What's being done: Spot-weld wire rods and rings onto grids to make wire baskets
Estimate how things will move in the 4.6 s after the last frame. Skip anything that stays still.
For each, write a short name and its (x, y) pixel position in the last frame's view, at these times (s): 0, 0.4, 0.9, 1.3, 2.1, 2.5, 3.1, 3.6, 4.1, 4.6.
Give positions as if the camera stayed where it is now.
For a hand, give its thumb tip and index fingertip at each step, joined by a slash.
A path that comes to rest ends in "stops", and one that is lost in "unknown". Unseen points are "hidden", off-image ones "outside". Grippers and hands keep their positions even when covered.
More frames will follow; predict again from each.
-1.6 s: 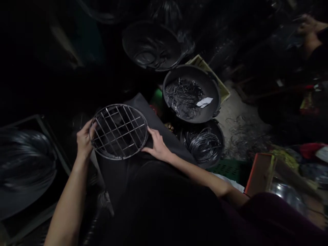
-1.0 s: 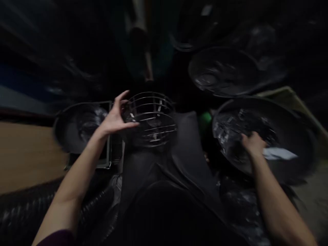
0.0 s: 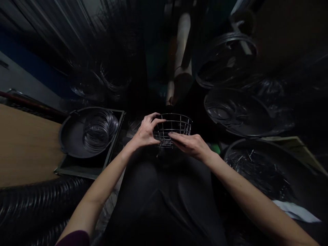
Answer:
round wire basket: (173, 131) (174, 118) (173, 115) (174, 116) (169, 108) (170, 101) (171, 113) (172, 125) (174, 122) (174, 117)
short wire rod: (166, 136) (169, 122) (169, 117) hidden hidden hidden hidden hidden hidden hidden
short wire rod: hidden hidden hidden hidden hidden hidden hidden (168, 130) (169, 126) (169, 118)
left hand: (162, 141)/(165, 121) (165, 129)/(167, 108) (165, 125)/(165, 105) (166, 123)/(166, 102) (164, 108)/(164, 89) (154, 120)/(149, 92) unknown
right hand: (174, 141)/(168, 135) (176, 128)/(170, 122) (176, 122)/(170, 118) (184, 119)/(181, 117) (177, 100)/(180, 104) (255, 145)/(253, 144) (252, 161)/(253, 161) (172, 132)/(172, 130) (175, 132)/(170, 125) (177, 123)/(171, 117)

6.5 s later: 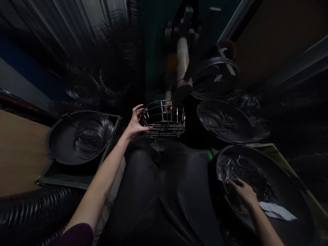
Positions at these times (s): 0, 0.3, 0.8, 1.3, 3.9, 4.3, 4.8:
round wire basket: (164, 120) (166, 127) (172, 132) (172, 126) (157, 127) (174, 133) (173, 131)
short wire rod: hidden (228, 161) (170, 136) (168, 128) hidden hidden hidden
short wire rod: hidden hidden hidden hidden hidden (177, 142) (168, 132)
left hand: (153, 129)/(142, 106) (159, 135)/(153, 111) (165, 140)/(169, 124) (165, 135)/(167, 117) (152, 140)/(141, 111) (165, 141)/(169, 122) (163, 138)/(168, 122)
right hand: (231, 178)/(232, 182) (224, 160)/(226, 161) (175, 138)/(174, 136) (175, 133)/(170, 127) (214, 158)/(210, 156) (179, 145)/(176, 138) (174, 139)/(169, 132)

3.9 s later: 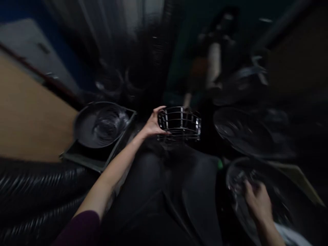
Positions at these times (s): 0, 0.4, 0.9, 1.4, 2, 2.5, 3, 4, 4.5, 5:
round wire basket: (179, 124) (194, 132) (192, 131) (194, 125) (193, 125) (191, 123) (190, 117) (186, 125) (188, 129) (191, 132)
short wire rod: hidden (197, 141) (187, 131) (189, 123) (188, 122) hidden hidden hidden hidden hidden
short wire rod: hidden hidden hidden hidden hidden hidden hidden hidden (225, 161) (187, 132)
left hand: (172, 135)/(165, 107) (183, 138)/(191, 121) (182, 136)/(189, 121) (184, 131)/(190, 114) (184, 129)/(190, 113) (183, 124)/(189, 108) (186, 115)/(190, 100) (179, 131)/(175, 107) (182, 136)/(186, 123) (184, 138)/(187, 123)
right hand: (233, 164)/(228, 162) (200, 144)/(196, 138) (193, 138)/(188, 131) (195, 130)/(190, 124) (194, 128)/(190, 122) (199, 123)/(198, 122) (201, 111)/(200, 112) (250, 209)/(244, 203) (229, 168)/(226, 163) (193, 140)/(189, 132)

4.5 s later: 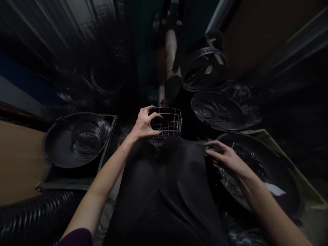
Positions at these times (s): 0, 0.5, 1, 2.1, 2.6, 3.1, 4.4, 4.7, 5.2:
round wire basket: (164, 124) (167, 125) (167, 117) (164, 112) (161, 109) (158, 119) (166, 119) stops
short wire rod: (202, 146) (164, 127) (163, 118) hidden hidden hidden hidden hidden hidden
left hand: (160, 131)/(161, 118) (162, 133)/(162, 118) (162, 125)/(162, 109) (162, 110)/(159, 94) (150, 119)/(138, 101) (148, 127)/(137, 106) (161, 127)/(162, 111) (161, 127)/(162, 111) (161, 129)/(163, 114)
right hand: (207, 151)/(205, 147) (170, 133)/(166, 126) (170, 124)/(165, 119) (173, 105)/(173, 106) (219, 177)/(222, 178) (226, 159)/(226, 159) (172, 126)/(169, 120) (170, 129)/(168, 120) (169, 128)/(168, 122)

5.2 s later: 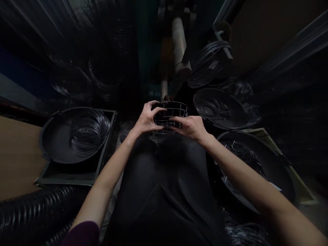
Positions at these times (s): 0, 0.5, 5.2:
left hand: (163, 126)/(165, 110) (162, 122)/(164, 105) (120, 164)/(122, 155)
right hand: (171, 125)/(170, 118) (170, 120)/(169, 115) (181, 161)/(181, 156)

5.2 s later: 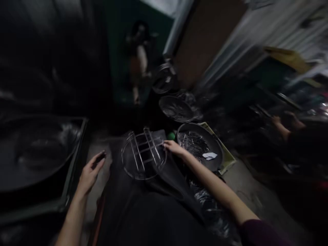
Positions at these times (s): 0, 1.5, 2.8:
round wire grid frame: (144, 154) (147, 145) (154, 145)
left hand: (106, 157)/(106, 150) (122, 131)/(117, 129) (139, 114)/(142, 114)
right hand: (159, 146)/(159, 143) (182, 68)/(179, 69) (177, 96)/(169, 96)

